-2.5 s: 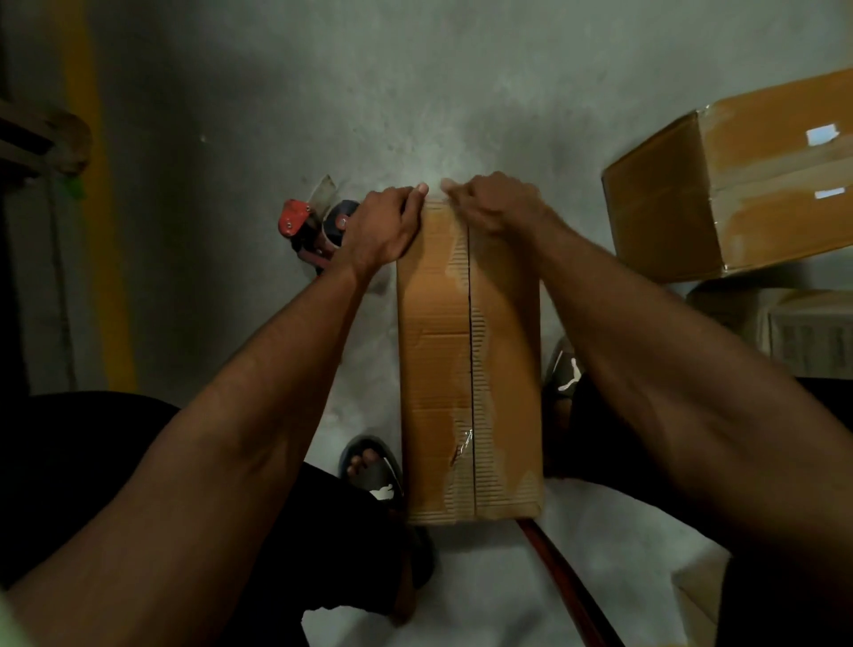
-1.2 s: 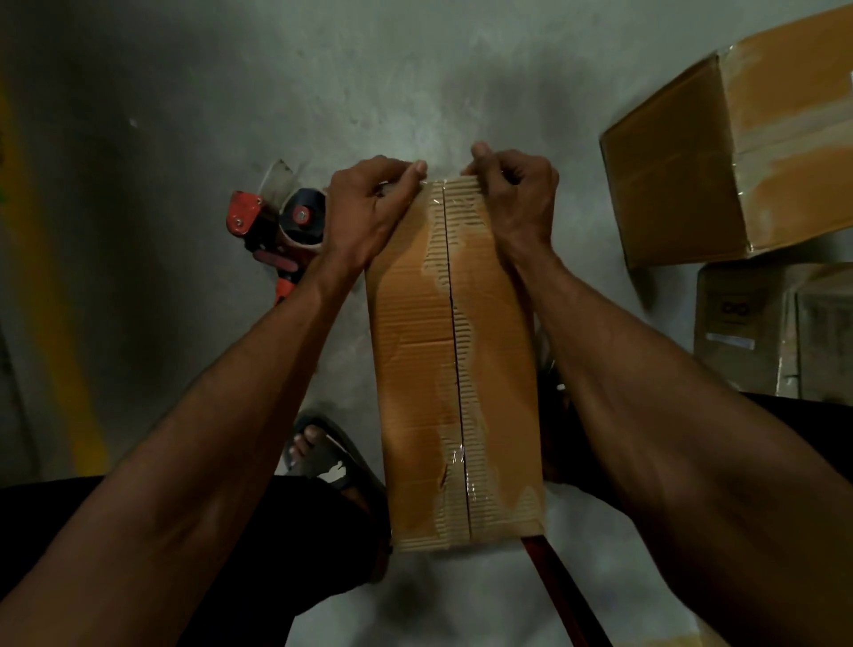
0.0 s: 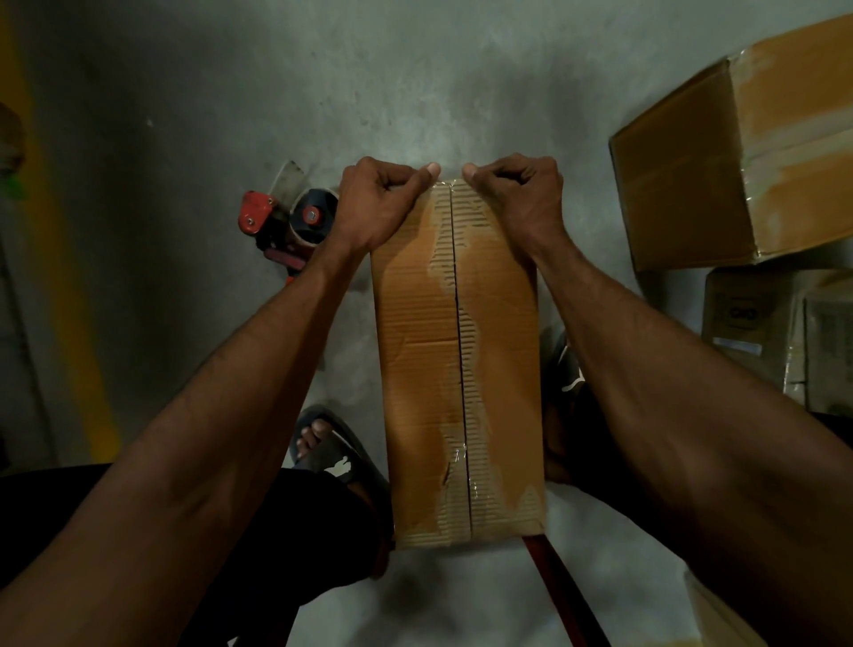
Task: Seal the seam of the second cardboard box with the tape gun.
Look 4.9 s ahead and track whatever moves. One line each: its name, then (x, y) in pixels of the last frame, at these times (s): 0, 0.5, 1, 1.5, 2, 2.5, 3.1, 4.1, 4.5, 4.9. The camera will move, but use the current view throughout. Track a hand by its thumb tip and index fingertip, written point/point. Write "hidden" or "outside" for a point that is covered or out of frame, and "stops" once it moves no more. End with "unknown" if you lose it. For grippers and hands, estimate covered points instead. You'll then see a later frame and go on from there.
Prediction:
long brown cardboard box: (461, 358) (459, 359) (461, 380) (460, 402) (472, 341) (465, 333) (472, 300) (440, 273) (410, 386) (432, 482)
left hand: (435, 163)/(427, 204) (429, 159)/(424, 196) (419, 197)/(380, 146) (433, 400)/(383, 320) (416, 404)/(380, 327) (414, 443)/(374, 420) (411, 395)/(285, 321) (383, 409)/(383, 394) (244, 321)/(216, 331) (346, 345)/(322, 297)
right hand: (469, 168)/(473, 175) (469, 166)/(472, 181) (476, 199)/(518, 144) (479, 403)/(518, 337) (485, 401)/(522, 330) (479, 421)/(514, 338) (427, 407)/(479, 329) (408, 358)/(316, 247) (344, 331)/(393, 194) (447, 379)/(505, 308)

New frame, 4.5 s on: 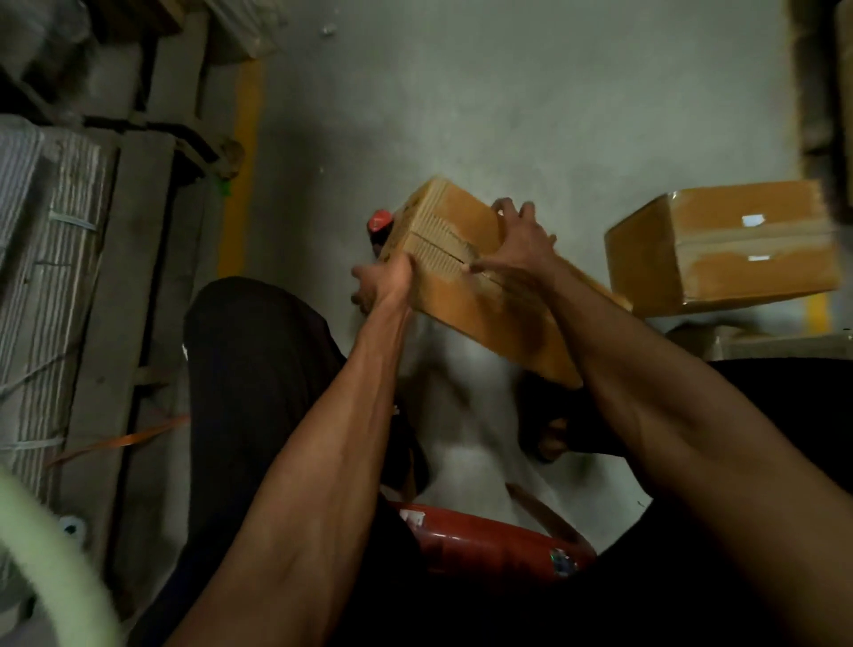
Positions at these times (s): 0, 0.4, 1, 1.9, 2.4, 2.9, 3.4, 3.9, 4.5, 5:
long brown cardboard box: (500, 287) (485, 358) (486, 339) (491, 337) (491, 340) (487, 346) stops
red and black tape gun: (381, 228) (381, 228) (381, 228) (397, 241) (402, 230) (483, 235) (503, 249) (507, 262) (521, 289) (514, 231)
left hand: (412, 255)/(379, 268) (457, 281)/(445, 259) (476, 304)/(458, 288) (410, 282)/(378, 258) (416, 254)/(404, 266) (486, 291)/(476, 296) (499, 304)/(492, 306) (492, 315)/(486, 314) (482, 328)/(480, 330) (477, 252)/(462, 257)
right hand: (460, 271)/(494, 214) (501, 321)/(536, 295) (502, 336)/(545, 305) (451, 338)/(461, 293) (453, 343)/(462, 294) (501, 306)/(508, 260) (553, 309)/(519, 322) (528, 322)/(525, 321) (540, 306)/(534, 303) (542, 244)/(546, 246)

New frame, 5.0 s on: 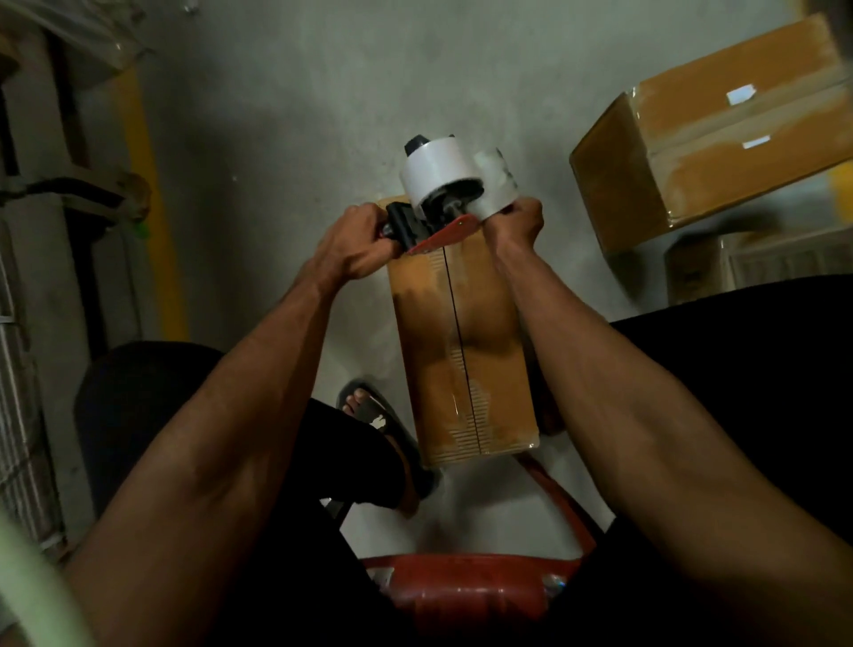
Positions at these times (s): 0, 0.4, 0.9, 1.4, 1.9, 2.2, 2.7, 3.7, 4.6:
long brown cardboard box: (457, 327) (457, 327) (457, 327) (457, 327) (457, 327) (457, 327) (459, 326) (455, 321) (442, 315)
red and black tape gun: (443, 200) (432, 170) (431, 171) (436, 174) (432, 172) (414, 176) (364, 187) (341, 200) (336, 211)
left hand: (399, 243)/(386, 251) (390, 206)/(373, 213) (388, 207)/(377, 215) (395, 209)/(374, 213) (391, 205)/(374, 205) (370, 208)/(351, 204) (323, 215)/(304, 212) (312, 233)/(295, 222) (296, 241)/(293, 229)
right hand: (482, 204)/(486, 205) (506, 175)/(509, 183) (501, 181)/(506, 189) (497, 181)/(524, 180) (496, 192)/(489, 194) (489, 189)/(494, 186) (472, 184)/(470, 167) (418, 217)/(423, 194) (318, 219)/(369, 218)

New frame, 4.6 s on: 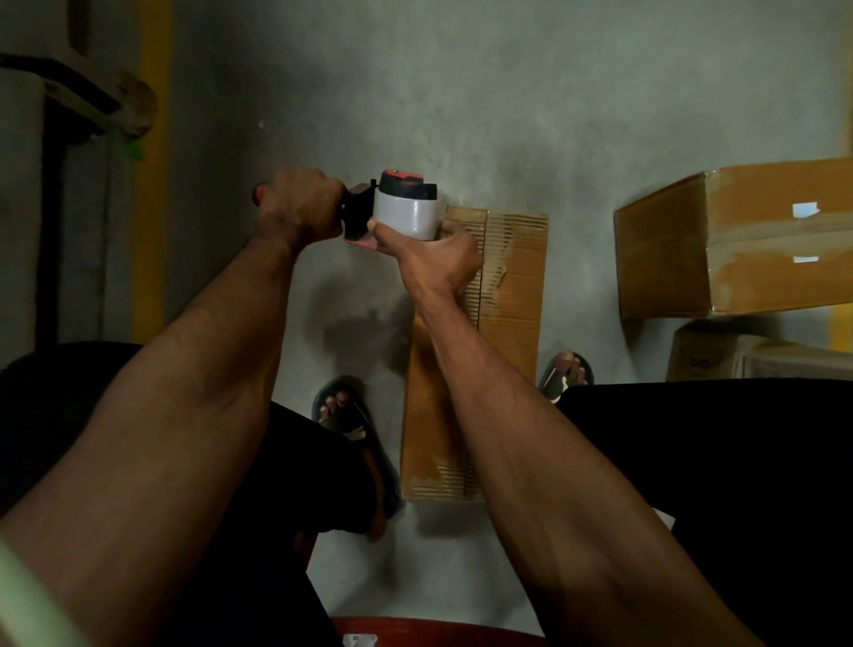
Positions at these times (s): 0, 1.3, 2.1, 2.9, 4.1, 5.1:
long brown cardboard box: (476, 352) (480, 345) (481, 345) (481, 341) (489, 329) (494, 320)
red and black tape gun: (393, 209) (359, 197) (360, 214) stops
left hand: (332, 225)/(330, 210) (364, 257)/(340, 230) (418, 210)/(422, 223) (443, 209)/(447, 205) (451, 182)/(461, 206) (434, 191)/(451, 191)
right hand: (374, 213)/(423, 225) (423, 270)/(436, 224) (422, 266)/(453, 224) (449, 249)/(469, 210) (529, 184)/(516, 202) (536, 206)/(519, 199)

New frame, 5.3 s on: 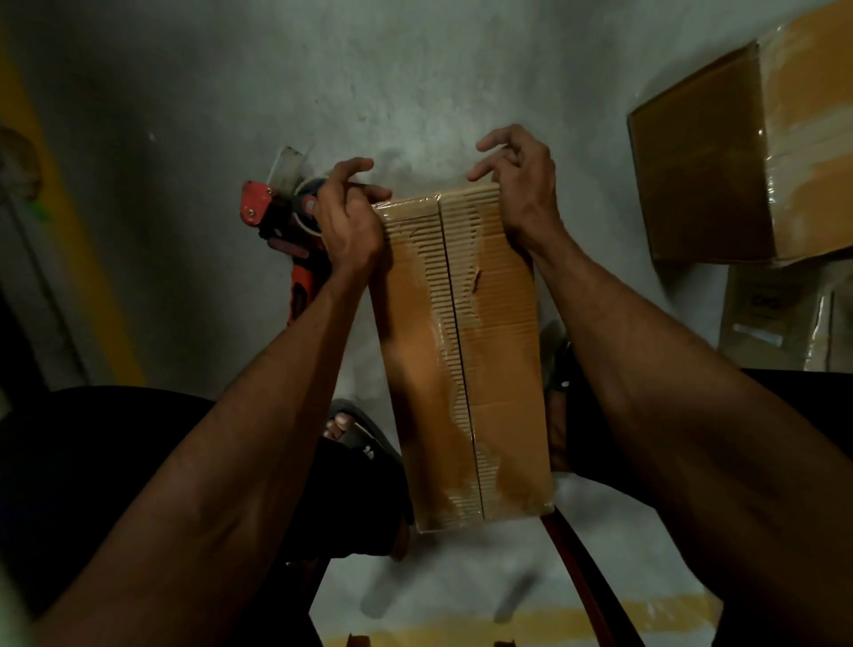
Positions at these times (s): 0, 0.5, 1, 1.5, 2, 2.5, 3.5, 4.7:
long brown cardboard box: (460, 354) (462, 356) (463, 365) (465, 384) (465, 396) (462, 437) (463, 557) (474, 608)
left hand: (352, 195)/(369, 168) (372, 190)/(387, 165) (421, 187)/(425, 186) (423, 216)/(412, 183) (435, 379)/(392, 308) (428, 445)/(378, 337) (354, 543)/(365, 457) (326, 622)/(337, 521)
right hand: (504, 171)/(481, 153) (485, 152)/(478, 149) (439, 182)/(448, 181) (450, 221)/(463, 165) (486, 355)/(529, 290) (529, 413)/(577, 328) (571, 602)/(579, 472) (570, 618)/(616, 535)

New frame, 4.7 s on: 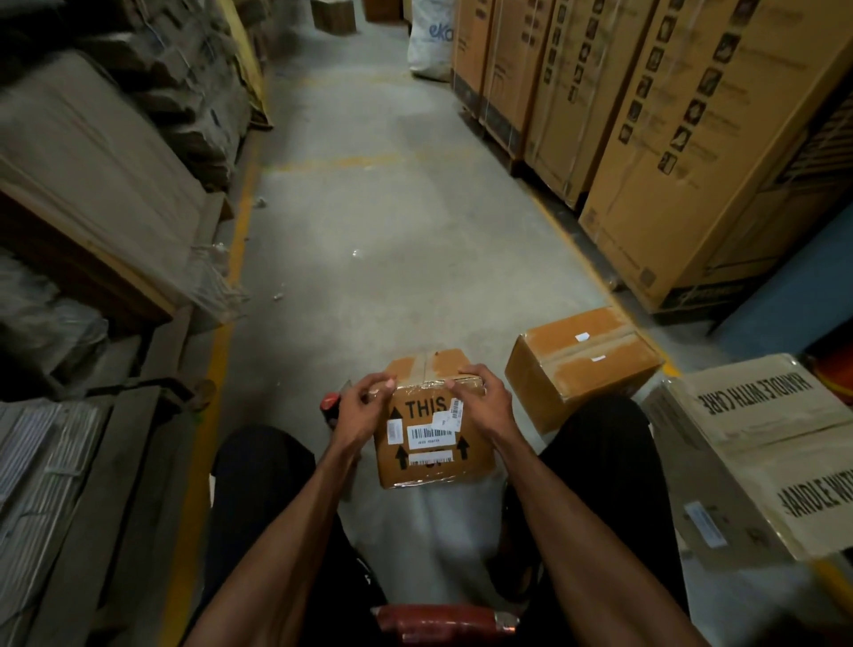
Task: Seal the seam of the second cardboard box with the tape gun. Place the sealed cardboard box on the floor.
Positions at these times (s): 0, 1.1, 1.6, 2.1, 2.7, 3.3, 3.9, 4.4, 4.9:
long brown cardboard box: (431, 416) (427, 451) (437, 448) (435, 441) (436, 441) (446, 415) (547, 323) (620, 315) (623, 317)
left hand: (394, 380)/(394, 376) (401, 434)/(404, 429) (425, 471)/(405, 453) (438, 428)/(409, 403) (424, 396)/(410, 375) (433, 426)/(413, 385) (531, 326)/(525, 282) (607, 314)/(609, 285) (605, 305)/(624, 292)
right hand: (449, 383)/(458, 372) (450, 428)/(455, 428) (447, 475)/(465, 446) (435, 440)/(459, 406) (443, 402)/(449, 378) (464, 418)/(475, 386) (565, 340)/(596, 303) (621, 335)/(662, 320) (624, 330)/(659, 328)

